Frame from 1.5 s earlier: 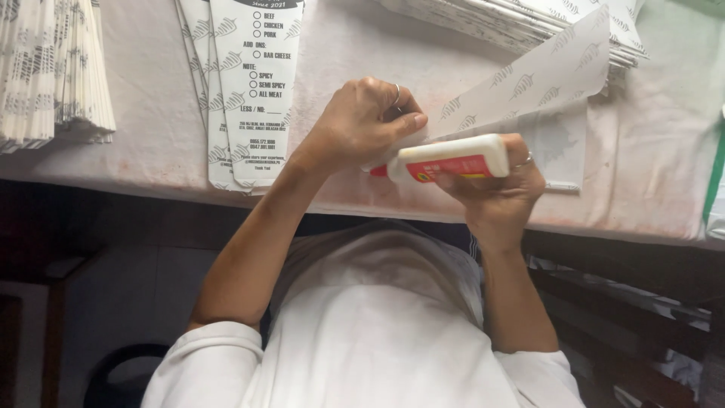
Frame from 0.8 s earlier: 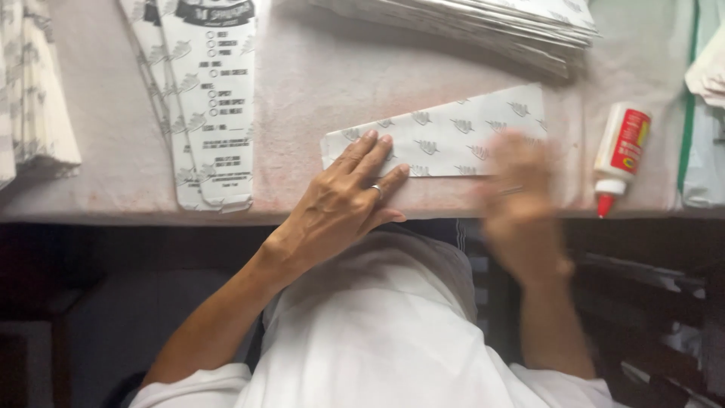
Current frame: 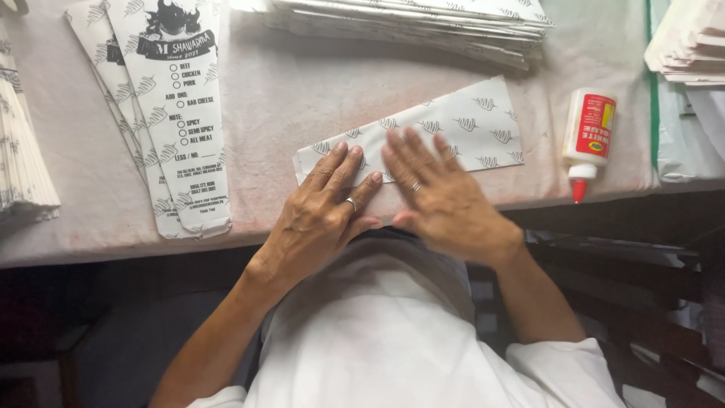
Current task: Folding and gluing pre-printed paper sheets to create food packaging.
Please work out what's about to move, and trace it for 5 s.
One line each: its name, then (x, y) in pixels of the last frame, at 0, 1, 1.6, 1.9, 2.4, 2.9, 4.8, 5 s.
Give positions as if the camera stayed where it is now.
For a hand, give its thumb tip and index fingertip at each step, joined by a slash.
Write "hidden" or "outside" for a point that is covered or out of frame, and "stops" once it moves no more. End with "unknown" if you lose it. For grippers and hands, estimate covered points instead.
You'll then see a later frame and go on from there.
white glue bottle with red nozzle: (588, 136) (588, 136) (588, 136) (588, 136) (633, 130) (468, 165) (434, 138) (621, 111)
printed paper sleeve: (419, 138) (425, 137) (211, 103) (168, 105) (159, 115) stops
printed paper sleeve: (476, 6) (476, 6) (409, 37) (405, 133) (404, 134) (417, 134) (378, 121) (373, 145)
left hand: (382, 221)/(378, 173) (436, 224)/(378, 126) (167, 103)/(123, 78) (148, 109)/(123, 81) (360, 160)/(358, 153) (351, 132)/(343, 135) (346, 121)/(345, 122) (366, 165)/(361, 135)
right hand: (395, 213)/(392, 144) (489, 76)/(512, 50) (481, 55)/(464, 55) (509, 140)/(507, 130) (637, 140)/(662, 116) (462, 169)/(502, 166) (458, 148)/(497, 128) (653, 104)/(679, 89)

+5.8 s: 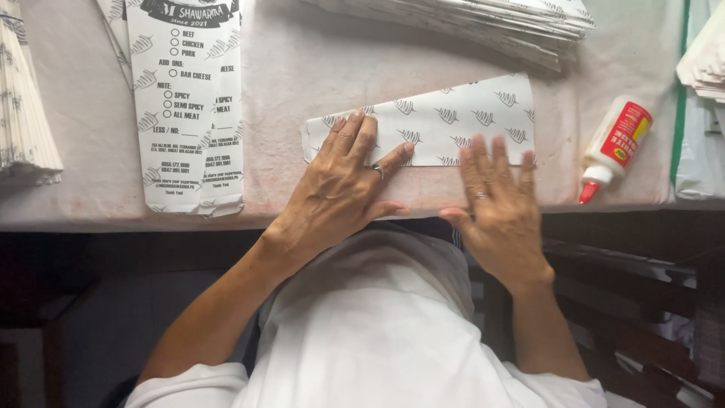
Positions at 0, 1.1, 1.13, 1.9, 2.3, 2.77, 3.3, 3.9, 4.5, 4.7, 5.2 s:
white glue bottle with red nozzle: (615, 142) (615, 142) (615, 142) (615, 142) (615, 142) (615, 142) (638, 137) (563, 141) (630, 144) (610, 142) (488, 132)
printed paper sleeve: (431, 127) (428, 126) (426, 127) (437, 134) (331, 108) (184, 81) (214, 64) stops
printed paper sleeve: (521, 7) (521, 7) (521, 7) (521, 7) outside (422, 115) (475, 96) (493, 95) (498, 91) (496, 95) (482, 84)
left hand: (412, 211)/(411, 143) (441, 170)/(396, 95) (430, 175)/(376, 96) (403, 209)/(400, 149) (273, 136)/(253, 108) (201, 91)/(168, 73) (387, 144)/(399, 141) (399, 118)/(389, 124) (400, 110)/(393, 121) (399, 109)/(392, 120) (389, 104)/(382, 115)
right hand: (441, 213)/(464, 147) (462, 138)/(502, 71) (461, 138)/(503, 71) (495, 100)/(532, 70) (489, 28)/outside (493, 144)/(498, 124) (626, 138)/(647, 132) (545, 151)/(591, 143) (606, 146)/(654, 157) (587, 147)/(629, 151) (464, 151)/(505, 138)

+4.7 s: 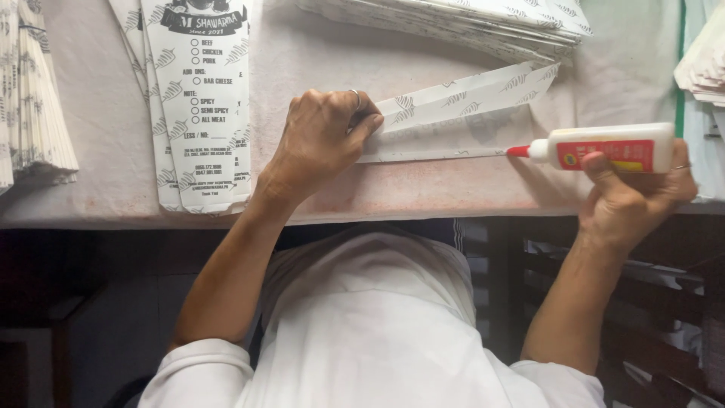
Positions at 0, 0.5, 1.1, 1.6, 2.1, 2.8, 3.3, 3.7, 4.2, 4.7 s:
white glue bottle with red nozzle: (603, 150) (451, 148) (540, 125) (606, 116) (604, 133) stops
printed paper sleeve: (447, 120) (437, 110) (421, 120) (430, 125) (430, 124) (430, 124) (430, 120) (424, 148) (419, 150) (432, 150)
left hand: (381, 116)/(376, 124) (372, 109)/(369, 117) (380, 140)/(380, 136) (375, 154)/(386, 149) (388, 148)/(390, 146) (385, 146)/(388, 147) (384, 166)/(394, 151) (379, 186)/(389, 173) (374, 175)/(375, 171) (428, 164)/(428, 117)
right hand: (583, 150)/(629, 157) (439, 158)/(480, 147) (599, 151)/(590, 138) (574, 124)/(586, 117) (489, 145)/(491, 134) (492, 145)/(491, 134) (461, 156)/(458, 153) (454, 181)/(449, 181) (448, 177)/(482, 107) (457, 185)/(491, 103)

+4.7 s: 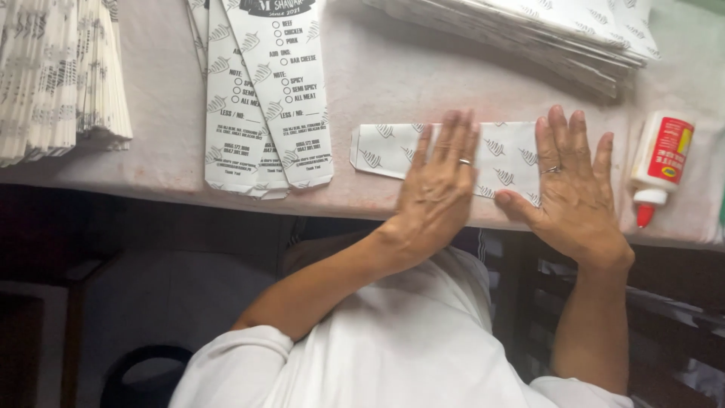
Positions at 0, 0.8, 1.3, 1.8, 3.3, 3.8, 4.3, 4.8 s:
white glue bottle with red nozzle: (662, 161) (662, 161) (662, 161) (663, 166) (624, 191) (444, 166) (649, 146) (658, 158)
printed paper sleeve: (476, 156) (455, 181) (246, 74) (251, 77) stops
printed paper sleeve: (566, 17) outside (460, 139) (476, 145) (486, 138) (474, 121) (467, 142) (466, 142)
left hand: (469, 170)/(476, 123) (433, 195)/(476, 175) (218, 63)/(185, 25) (416, 159)/(408, 168) (415, 122)/(400, 130) (409, 109)/(396, 121) (408, 163)/(415, 149) (398, 169)/(402, 170)
right hand: (498, 195)/(543, 116) (538, 41)/outside (509, 167)/(507, 147) (655, 164)/(681, 157) (603, 198)/(672, 196) (435, 179)/(480, 167) (685, 169)/(679, 145) (566, 174)/(560, 173)

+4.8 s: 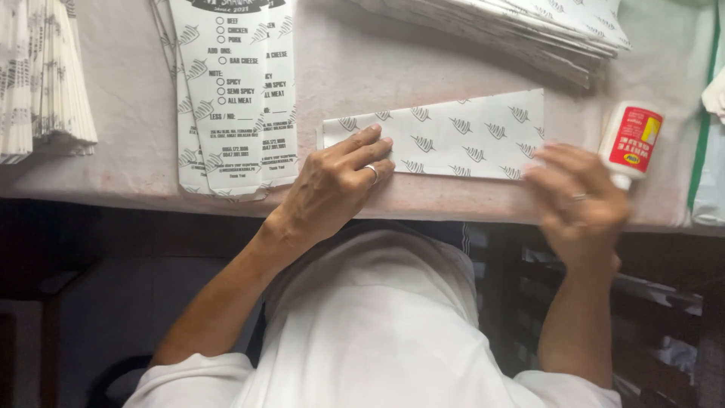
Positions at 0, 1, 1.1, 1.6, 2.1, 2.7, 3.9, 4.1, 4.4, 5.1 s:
white glue bottle with red nozzle: (631, 144) (631, 144) (631, 144) (631, 144) (631, 144) (631, 144) (686, 170) (616, 177) (584, 171) (662, 193)
printed paper sleeve: (447, 138) (438, 138) (439, 139) (440, 141) (439, 141) (435, 127) (225, 66) stops
printed paper sleeve: (549, 14) (549, 14) (549, 14) (549, 14) (549, 14) outside (499, 135) (507, 132) stops
left hand: (381, 167)/(385, 168) (350, 164)/(367, 162) (352, 165)/(367, 161) (461, 168)/(466, 113) (430, 197)/(364, 107) (379, 161)/(372, 121) (414, 134)/(404, 150) (417, 124)/(407, 124) stops
right hand: (545, 168)/(540, 167) (483, 161)/(490, 150) (468, 164)/(473, 134) (470, 175)/(487, 97) (459, 209)/(503, 112) (545, 33)/outside (661, 177)/(705, 154) (591, 195)/(664, 196) (555, 181)/(589, 186) (630, 198)/(708, 199)

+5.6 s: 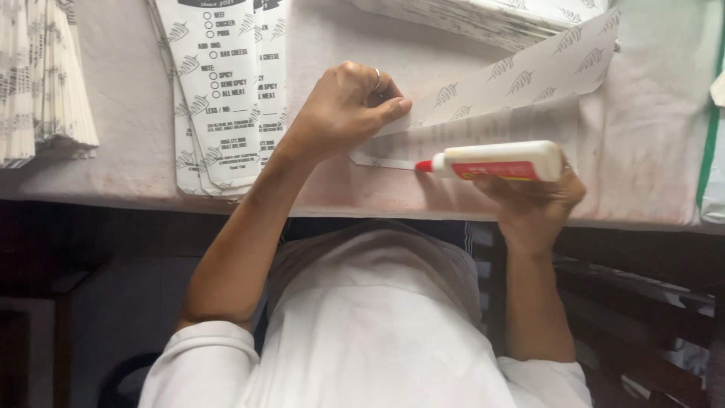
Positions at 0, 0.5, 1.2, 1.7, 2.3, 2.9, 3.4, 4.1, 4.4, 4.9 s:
white glue bottle with red nozzle: (496, 162) (583, 136) (658, 145) (658, 145) (658, 145) (658, 145) (658, 145) (658, 145) (658, 145) (685, 147)
printed paper sleeve: (493, 113) (475, 129) (485, 137) (476, 138) (470, 135) (448, 138) (472, 140) (234, 76) (240, 85) (240, 85)
printed paper sleeve: (532, 7) (532, 7) (532, 7) (532, 7) (532, 7) (532, 7) (532, 7) (473, 12) (448, 132) (460, 128)
left hand: (407, 104)/(400, 112) (414, 141)/(414, 137) (416, 198)/(425, 161) (440, 194)/(435, 156) (464, 188)/(448, 141) (367, 155)/(349, 111) (445, 212)/(454, 149) (207, 89)/(172, 62) (371, 137)/(374, 117) (412, 149)/(399, 156)
right hand: (478, 174)/(507, 166) (602, 175)/(625, 149) (432, 233)/(463, 158) (494, 180)/(509, 129) (512, 142)/(537, 91) (483, 157)/(549, 86) (513, 169)/(560, 131) (536, 60)/(515, 49) (514, 161)/(520, 143) (665, 151)/(694, 142)

